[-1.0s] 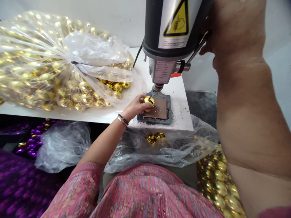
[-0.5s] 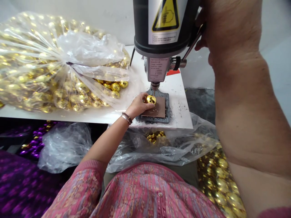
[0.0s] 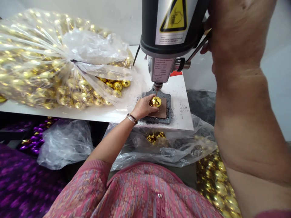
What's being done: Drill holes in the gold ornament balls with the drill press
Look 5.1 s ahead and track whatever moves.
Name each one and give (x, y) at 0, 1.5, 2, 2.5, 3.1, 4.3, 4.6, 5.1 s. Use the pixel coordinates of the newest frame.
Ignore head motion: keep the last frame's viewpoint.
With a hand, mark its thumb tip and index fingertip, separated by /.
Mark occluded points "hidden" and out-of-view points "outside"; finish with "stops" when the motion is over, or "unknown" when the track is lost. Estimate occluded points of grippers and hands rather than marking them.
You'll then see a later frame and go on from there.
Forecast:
drill press lever with red knob: (199, 47) (194, 81) (197, 71) (200, 59) (199, 61) (202, 60) (199, 61) (199, 71)
gold ornament ball: (156, 102) (157, 103) (149, 131) hidden hidden hidden hidden hidden
gold ornament ball: hidden hidden hidden hidden (123, 87) (156, 103) stops
left hand: (157, 109)/(157, 96) (158, 109)/(158, 99) (147, 138)/(154, 123) (116, 89)/(116, 90) (126, 91)/(126, 85) (156, 110)/(156, 97) stops
right hand: outside/(231, 8) (192, 80)/(192, 82) unknown

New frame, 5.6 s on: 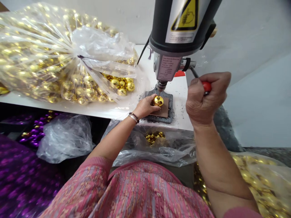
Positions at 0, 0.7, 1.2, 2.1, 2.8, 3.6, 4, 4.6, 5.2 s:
drill press lever with red knob: (198, 78) (202, 66) (209, 58) (204, 62) (204, 63) (206, 47) (208, 50) (200, 74) (196, 77)
gold ornament ball: (159, 101) (158, 102) (149, 129) hidden hidden hidden hidden hidden hidden
gold ornament ball: hidden hidden hidden hidden (138, 94) (157, 101) stops
left hand: (159, 109)/(158, 96) (159, 109)/(159, 97) (147, 134)/(153, 120) (126, 90)/(122, 90) (140, 97)/(139, 92) (157, 107)/(157, 97) (158, 107)/(158, 99) stops
right hand: (196, 82)/(195, 84) (210, 58)/(209, 67) (221, 33)/(218, 46) (211, 46)/(215, 56) (212, 47)/(216, 58) outside/(241, 7) (225, 12)/(235, 24) (204, 73)/(206, 78) (197, 84)/(195, 85)

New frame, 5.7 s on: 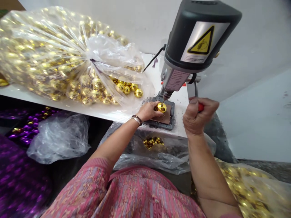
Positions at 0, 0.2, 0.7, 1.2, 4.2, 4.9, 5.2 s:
drill press lever with red knob: (197, 95) (206, 86) (213, 75) (211, 77) (211, 65) (205, 87) (204, 88)
gold ornament ball: (161, 108) (162, 107) (154, 133) hidden hidden hidden hidden
gold ornament ball: (138, 93) (138, 93) (138, 93) (139, 91) (161, 107) stops
left hand: (161, 113)/(161, 107) (161, 114)/(161, 108) (152, 140)/(159, 127) (143, 93)/(139, 86) (162, 114)/(163, 105) stops
right hand: (196, 100)/(195, 101) (210, 85)/(210, 90) (223, 60)/(228, 67) (219, 64)/(222, 71) (226, 19)/(238, 38) (204, 90)/(201, 92) (203, 93)/(200, 95)

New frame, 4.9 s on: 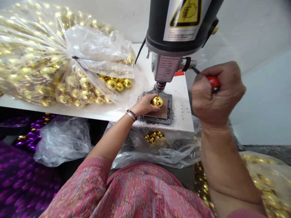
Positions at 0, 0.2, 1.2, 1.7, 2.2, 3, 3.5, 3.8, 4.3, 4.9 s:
drill press lever with red knob: (201, 74) (199, 76) (202, 71) (205, 63) (206, 62) (207, 45) (207, 50) (207, 53) (207, 58) (199, 76)
gold ornament ball: (128, 83) (128, 83) (128, 83) (128, 83) (130, 83) (146, 100) (153, 99) (157, 102) stops
left hand: (159, 109)/(159, 99) (158, 109)/(160, 99) (159, 109)/(159, 99) (146, 138)/(153, 125) (128, 84)/(132, 81) (149, 97)/(148, 98) (156, 101)/(153, 98) (159, 106)/(156, 97) stops
right hand: (199, 78)/(196, 82) (199, 82)/(194, 85) (204, 69)/(203, 76) (217, 45)/(217, 56) (215, 46)/(214, 56) outside/(226, 19) unknown

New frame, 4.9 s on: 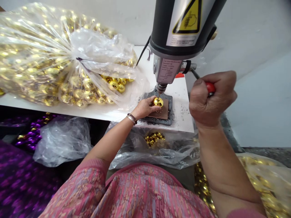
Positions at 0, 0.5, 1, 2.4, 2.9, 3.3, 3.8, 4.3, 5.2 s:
drill press lever with red knob: (199, 78) (196, 81) (209, 63) (205, 65) (207, 64) (206, 65) (202, 74) (205, 70) (200, 80)
gold ornament ball: hidden hidden hidden (145, 102) (153, 101) (157, 103) stops
left hand: (160, 108)/(158, 98) (160, 108)/(158, 99) (159, 111)/(157, 103) (147, 103)/(147, 99) (155, 107)/(154, 97) (157, 109)/(158, 97) stops
right hand: (200, 83)/(197, 84) (195, 90)/(191, 89) (221, 41)/(221, 55) (211, 51)/(219, 58) (211, 49)/(223, 57) (211, 51)/(221, 59) (203, 74)/(204, 78) (210, 66)/(211, 71) (198, 85)/(198, 84)

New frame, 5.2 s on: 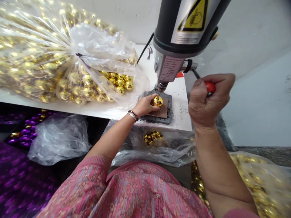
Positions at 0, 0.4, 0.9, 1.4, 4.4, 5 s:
drill press lever with red knob: (200, 79) (194, 84) (210, 62) (207, 65) (207, 51) (202, 76)
gold ornament ball: (158, 102) (158, 102) (158, 103) (149, 131) hidden hidden
left hand: (158, 108)/(159, 97) (158, 109)/(159, 98) (157, 111)/(159, 98) (147, 129)/(152, 116) (159, 109)/(158, 96) (158, 109)/(158, 96)
right hand: (198, 83)/(198, 83) (193, 90)/(192, 90) (222, 42)/(221, 56) (217, 49)/(219, 57) outside/(242, 13) (201, 80)/(199, 81)

